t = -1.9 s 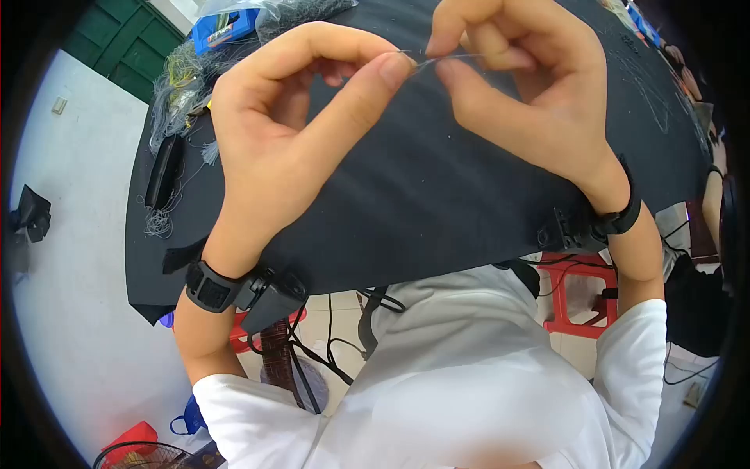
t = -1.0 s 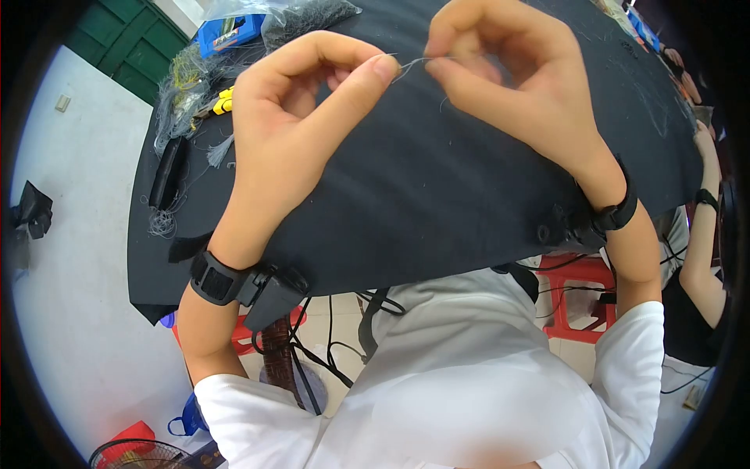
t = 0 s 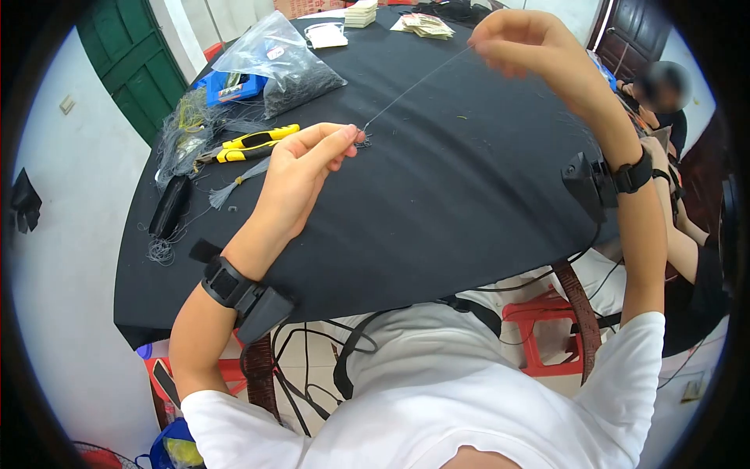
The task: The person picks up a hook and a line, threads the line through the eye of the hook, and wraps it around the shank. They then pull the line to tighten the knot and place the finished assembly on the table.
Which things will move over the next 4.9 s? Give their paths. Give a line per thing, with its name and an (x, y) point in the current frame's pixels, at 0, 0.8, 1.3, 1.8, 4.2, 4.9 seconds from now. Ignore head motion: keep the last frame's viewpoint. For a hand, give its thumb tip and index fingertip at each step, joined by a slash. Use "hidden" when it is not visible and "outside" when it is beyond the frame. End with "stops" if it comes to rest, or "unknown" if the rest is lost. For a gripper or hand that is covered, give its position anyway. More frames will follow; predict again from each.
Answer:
grey fishing line with tied hook: (415, 86) (637, 142) hidden hidden hidden hidden
left hand: (347, 130)/(362, 139) (325, 155)/(317, 195) (313, 149)/(308, 164) (392, 110)/(367, 132) unknown
right hand: (483, 50)/(480, 52) (615, 56)/(614, 59) (613, 62)/(613, 66) (572, 36)/(573, 41) unknown

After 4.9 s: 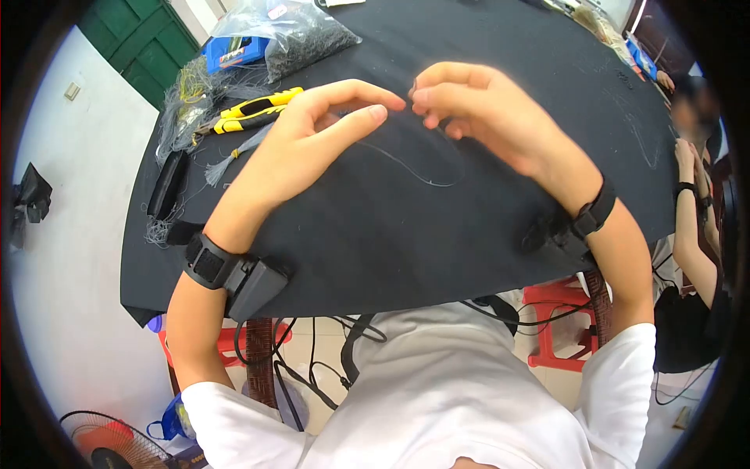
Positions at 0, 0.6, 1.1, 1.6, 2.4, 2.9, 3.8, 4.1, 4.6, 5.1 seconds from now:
thin grey fishing line: (431, 183) (416, 180) (362, 161) (363, 160) (362, 159) (383, 168) (393, 183) (395, 187) (389, 170) (388, 173)
small dark metal hook: hidden hidden hidden hidden (372, 71) (408, 126) (416, 134) (417, 140) (426, 125) (421, 128)
left hand: (381, 114)/(399, 109) (384, 118)/(399, 123) (331, 79)/(341, 80) (344, 88)/(354, 89) (352, 91)/(363, 93) (390, 132)/(393, 130) (400, 135)/(409, 134) (410, 150)/(412, 142) (404, 137)/(404, 134) (407, 137)/(403, 137)
right hand: (427, 92)/(413, 99) (410, 113)/(401, 114) (396, 97)/(393, 89) (409, 53)/(414, 45) (377, 67)/(378, 70) (428, 135)/(428, 126) (432, 142)/(436, 132) (432, 146)/(434, 137) (439, 135)/(424, 120) (434, 134)/(423, 126)

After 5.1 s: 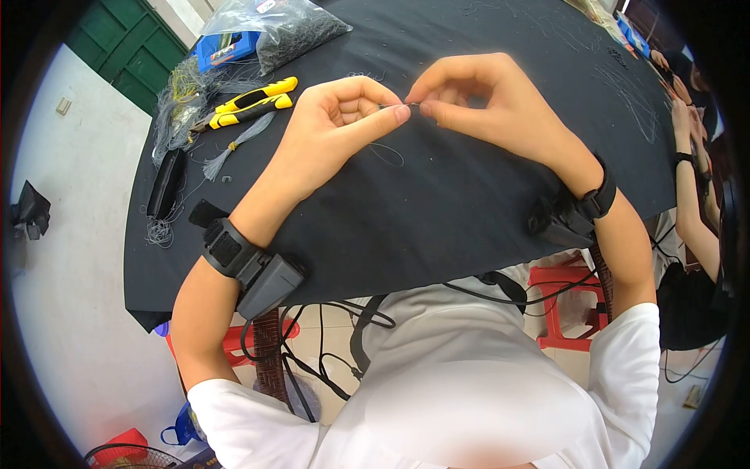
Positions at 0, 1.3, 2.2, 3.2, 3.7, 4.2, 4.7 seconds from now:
left hand: (404, 113)/(400, 114) (399, 117)/(398, 117) (406, 110)/(412, 128) (404, 111)/(410, 114) (396, 105)/(402, 107) stops
right hand: (431, 109)/(419, 102) (426, 113)/(425, 108) (430, 125)/(434, 113) (433, 119)/(438, 108) (430, 116)/(434, 108) (429, 119)/(430, 112) (427, 120)/(428, 112)

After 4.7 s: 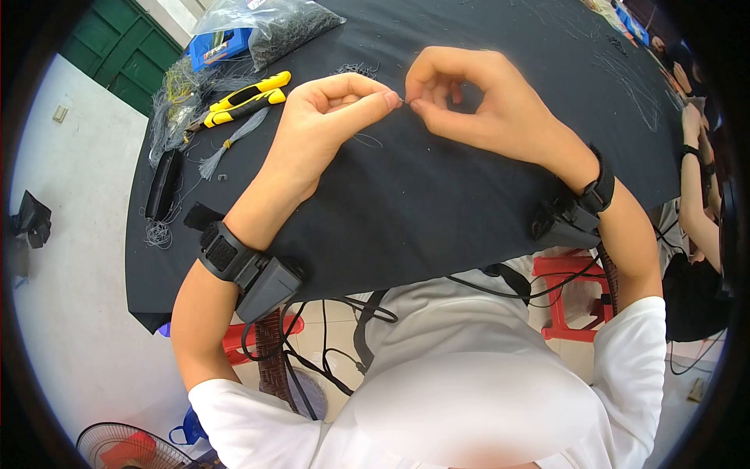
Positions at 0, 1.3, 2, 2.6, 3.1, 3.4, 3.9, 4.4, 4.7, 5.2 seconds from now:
thin grey fishing line: (369, 141) (368, 145) (365, 144) (364, 149) (368, 154) (360, 156) stops
left hand: (390, 98)/(396, 100) (394, 100)/(401, 107) (395, 101)/(399, 108) (396, 103)/(402, 109) (395, 111)/(400, 114) (394, 96)/(404, 113) (382, 88)/(402, 104) stops

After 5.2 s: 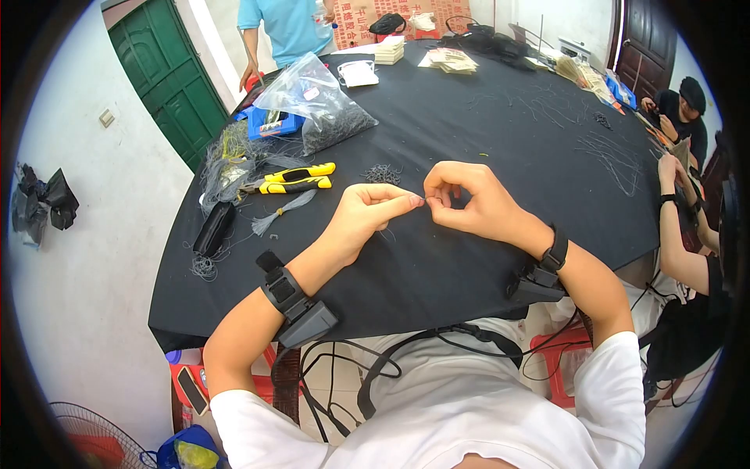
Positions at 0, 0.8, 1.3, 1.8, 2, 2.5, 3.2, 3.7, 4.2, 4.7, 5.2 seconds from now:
thin grey fishing line: (388, 234) (384, 235) (384, 233) (384, 232) (384, 232) (384, 230) (389, 231) (388, 230) (402, 221) (413, 188) (421, 179)
small dark metal hook: hidden hidden hidden (422, 195) (422, 195) (423, 195) (425, 197) (425, 197) (429, 192) (411, 182) (416, 191)
left hand: (413, 201)/(418, 203) (412, 203)/(416, 204) (411, 200)/(414, 200) (410, 197)/(415, 197) (410, 196)/(414, 196) (406, 199)/(409, 197) (412, 201)/(414, 203) (410, 200)/(411, 202) (412, 180)/(420, 183) (398, 170)/(407, 170) (404, 179)/(412, 178)
right hand: (436, 205)/(438, 198) (432, 207)/(434, 201) (432, 203)/(432, 199) (435, 199)/(430, 193) (436, 200)/(430, 193) (435, 197)/(428, 186) (435, 198)/(428, 186) (436, 197)/(428, 184) (407, 234)/(397, 228) (446, 174)/(444, 170) (451, 150)/(442, 151)

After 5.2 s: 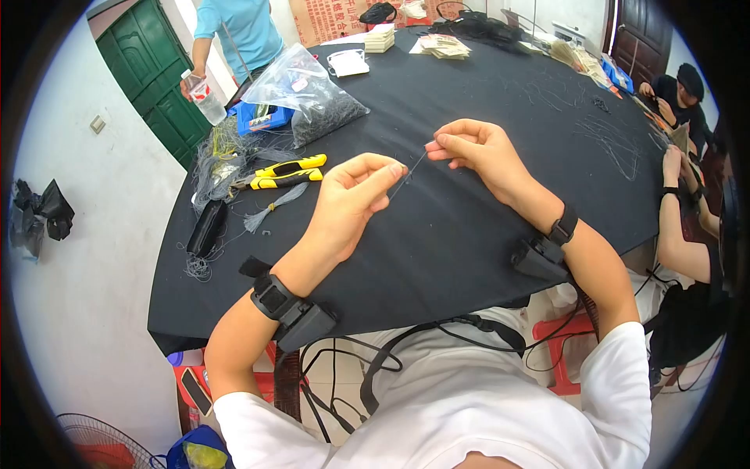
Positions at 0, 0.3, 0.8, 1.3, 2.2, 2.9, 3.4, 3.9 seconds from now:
thin grey fishing line: (414, 168) (424, 163) (434, 163) (446, 175) (425, 201) (424, 203) (424, 205) (423, 209)
small dark metal hook: (409, 181) (428, 202) (431, 210) (434, 218) (418, 192) stops
left hand: (396, 169)/(404, 167) (418, 195)/(423, 196) (423, 202)/(426, 203) (426, 208)/(428, 212) (398, 189)/(403, 180) (406, 194)/(406, 186) (405, 194)/(405, 186) (399, 193)/(402, 186)
right hand: (445, 136)/(435, 137) (452, 125)/(443, 126) (461, 118)/(450, 114) (478, 100)/(466, 104) (429, 183)/(429, 184) (428, 189)/(429, 189) (429, 188)/(428, 187) (426, 185)/(421, 183)

